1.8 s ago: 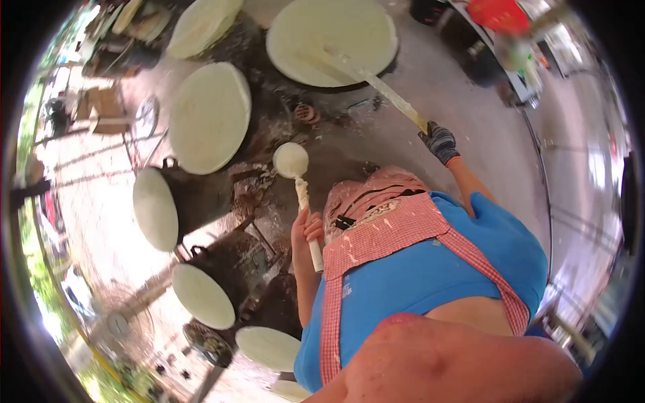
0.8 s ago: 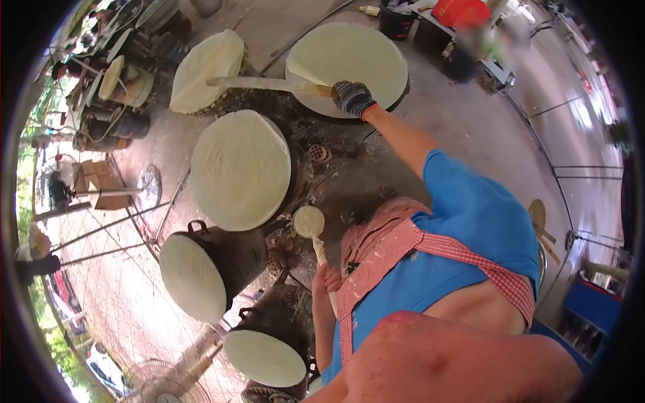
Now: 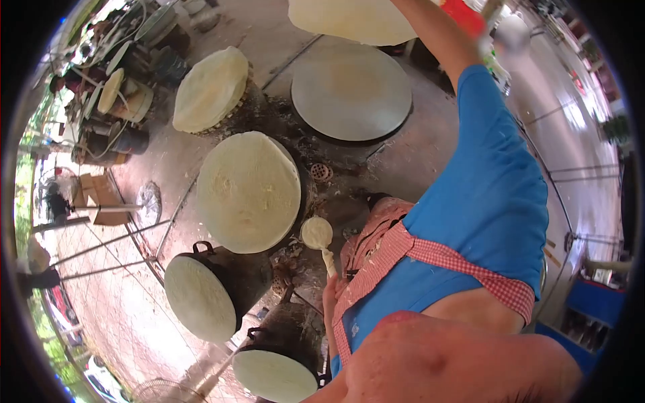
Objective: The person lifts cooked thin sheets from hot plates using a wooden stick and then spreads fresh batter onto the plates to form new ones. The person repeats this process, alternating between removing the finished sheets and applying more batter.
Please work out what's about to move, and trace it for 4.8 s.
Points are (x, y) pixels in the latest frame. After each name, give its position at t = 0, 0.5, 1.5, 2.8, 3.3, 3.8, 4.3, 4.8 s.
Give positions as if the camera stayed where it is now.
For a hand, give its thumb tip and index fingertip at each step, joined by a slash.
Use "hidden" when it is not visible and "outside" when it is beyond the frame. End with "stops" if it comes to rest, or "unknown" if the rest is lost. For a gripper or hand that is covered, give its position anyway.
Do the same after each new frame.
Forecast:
metal ladle with white handle: (329, 258) (335, 257) (347, 283) hidden (302, 280) (366, 316) (512, 303) (503, 276)
long flat wooden stick: hidden hidden (257, 222) hidden (245, 41) (176, 193) (474, 337) (500, 303)
thin round cooked sheet: (329, 36) (195, 73) hidden (217, 80) hidden hidden hidden hidden
thin round cooked sheet: (249, 191) (249, 191) (249, 191) hidden (208, 92) stops

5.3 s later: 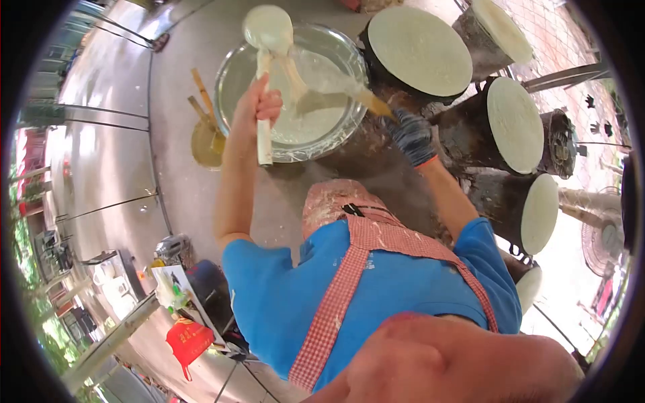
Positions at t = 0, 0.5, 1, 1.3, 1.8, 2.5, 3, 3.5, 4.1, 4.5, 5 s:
metal ladle with white handle: (264, 65) (233, 33) (467, 163) (473, 318) (456, 365) (479, 338) (482, 323) (480, 315) (477, 290) (476, 274) (472, 263)
long flat wooden stick: (338, 83) (311, 41) (451, 197) (424, 325) (421, 381) (434, 377) (436, 364) (441, 361) (449, 349) (456, 353) (460, 347)
left hand: (265, 75)/(265, 87) (229, 60)/(225, 66) (448, 160)/(443, 168) (470, 310)/(469, 307) (454, 355)/(457, 363) (477, 330)/(481, 337) (481, 311)/(488, 318) (475, 303)/(481, 309) (467, 289)/(473, 286) (466, 274)/(470, 270) (461, 264)/(465, 260)
right hand: (385, 120)/(389, 112) (372, 108)/(375, 100) (424, 255)/(424, 252) (373, 347)/(373, 348) (400, 372)/(400, 373) (427, 373)/(423, 373) (428, 359)/(426, 356) (414, 360)/(417, 363) (414, 359)/(418, 359) (420, 367)/(424, 367) (430, 367)/(433, 365)

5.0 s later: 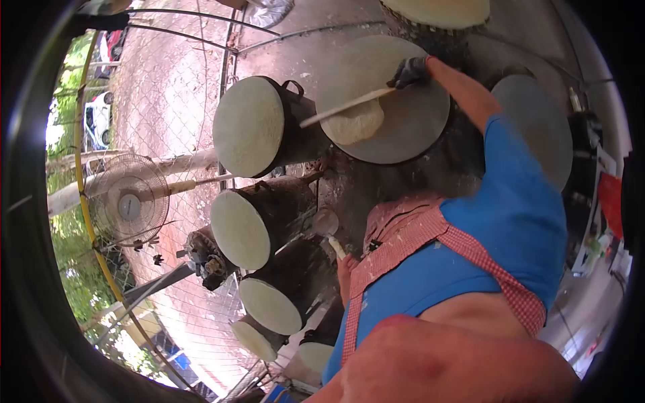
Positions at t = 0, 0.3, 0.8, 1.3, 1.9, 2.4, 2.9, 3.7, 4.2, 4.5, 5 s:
metal ladle with white handle: (335, 244) (340, 250) (325, 252) (312, 266) (321, 273) (341, 246) (332, 250) (322, 221) (366, 167) (333, 226) (317, 300)
long flat wooden stick: (348, 106) (392, 98) (475, 154) (421, 168) (372, 160) (442, 130) (416, 127) (439, 111) (408, 155) (368, 164) (293, 244)
left hand: (349, 255)/(343, 250) (353, 262)/(347, 257) (332, 263)/(329, 268) (317, 286)/(316, 291) (327, 292)/(328, 294) (352, 261)/(346, 270) (337, 272)/(334, 282) (325, 230)/(322, 240) (383, 175)/(378, 175) (337, 233)/(336, 245) (323, 301)/(330, 308)
right hand: (401, 80)/(395, 78) (442, 88)/(437, 83) (515, 195)/(513, 190) (426, 213)/(432, 202) (416, 186)/(418, 175) (459, 170)/(462, 157) (432, 156)/(443, 148) (453, 151)/(453, 138) (439, 202)/(441, 189) (432, 208)/(428, 197) (339, 235)/(334, 228)

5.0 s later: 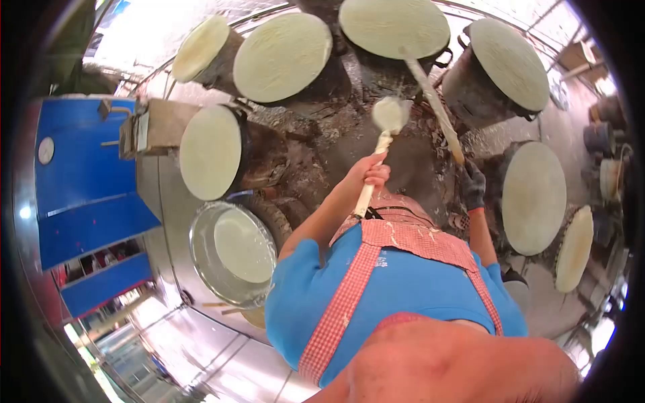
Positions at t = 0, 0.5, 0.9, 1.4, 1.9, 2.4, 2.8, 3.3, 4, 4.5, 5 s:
metal ladle with white handle: (384, 143) (284, 200) (279, 181) (285, 169) (284, 181) (272, 210) (260, 223) (246, 213) (229, 198) (232, 215) (248, 271)
long flat wooden stick: (434, 103) (357, 86) (367, 86) (344, 33) outside (260, 2) (271, 4) (210, 41) (163, 82) (177, 100) (229, 233)
thin round cooked sheet: (282, 56) (282, 56) (282, 56) (282, 56) (282, 56) (278, 53) (263, 51) (222, 41) (185, 35) (201, 50) (201, 50)
left hand: (383, 151)/(375, 163) (286, 206)/(283, 219) (280, 193)/(285, 185) (288, 182)/(290, 173) (288, 193)/(288, 181) (278, 219)/(277, 209) (265, 234)/(264, 224) unknown
right hand: (460, 166)/(462, 158) (397, 122)/(403, 113) (420, 120)/(422, 109) (379, 58)/(386, 58) (313, 20)/(322, 21) (291, 19)/(295, 15) (284, 21)/(291, 14) unknown

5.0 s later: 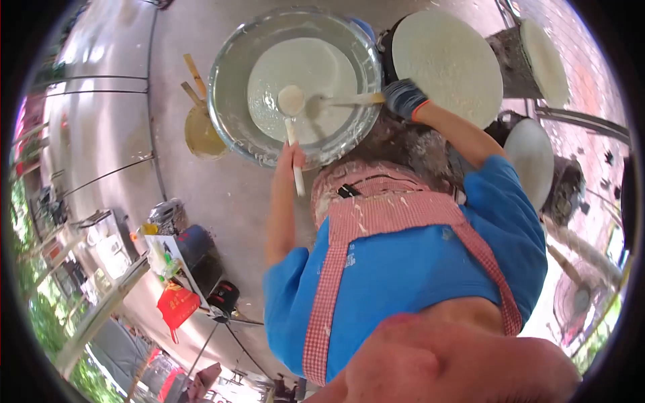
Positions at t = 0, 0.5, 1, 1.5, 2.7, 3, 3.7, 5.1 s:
metal ladle with white handle: (291, 131) (295, 123) (136, 161) (299, 183) (553, 174) (580, 167) (497, 163) (450, 182)
long flat wooden stick: (351, 100) (334, 115) (329, 31) (392, 154) (552, 221) (546, 209) (539, 194) (547, 174)
left hand: (296, 140)/(294, 142) (299, 128)/(298, 134) (174, 187)/(187, 193) (283, 196)/(278, 222) (535, 176)/(549, 169) (562, 173)/(578, 168) (478, 176)/(492, 160) (443, 209)/(444, 182)
right hand: (390, 96)/(396, 93) (373, 133)/(381, 127) (435, 139)/(445, 114) (424, 214)/(425, 202) (519, 239)/(521, 235) (524, 221)/(527, 217) (522, 216)/(524, 213) (542, 208)/(538, 208)

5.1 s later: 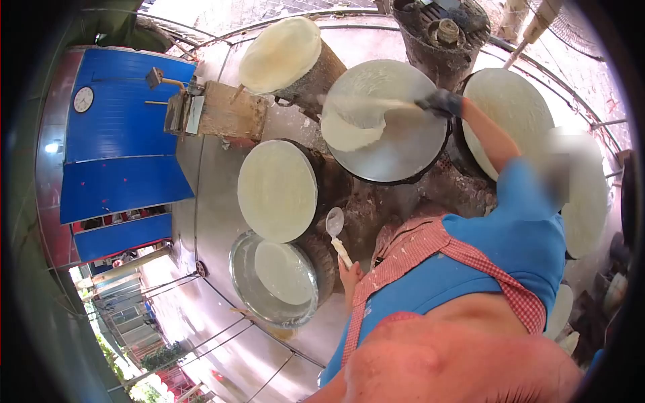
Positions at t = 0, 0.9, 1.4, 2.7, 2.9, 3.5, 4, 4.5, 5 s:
metal ladle with white handle: (340, 248) (344, 269) (334, 273) (347, 271) (352, 266) (344, 267) (333, 258) (341, 188) (367, 229)
long flat wooden stick: (371, 103) (365, 115) (456, 163) (425, 145) (437, 144) (445, 106) (424, 111) (440, 137) (407, 196)
left hand: (358, 263)/(339, 252) (361, 278)/(347, 272) (344, 286)/(336, 276) (347, 287)/(344, 296) (356, 285)/(352, 293) (347, 285)/(342, 293) (332, 268)/(331, 277) (350, 197)/(345, 199) (366, 242)/(365, 245)
right hand: (420, 109)/(424, 112) (425, 107)/(421, 108) (499, 205)/(496, 205) (440, 183)/(441, 176) (452, 186)/(452, 177) (443, 155)/(447, 150) (446, 142)/(448, 133) (463, 184)/(465, 172) (439, 248)/(442, 236)

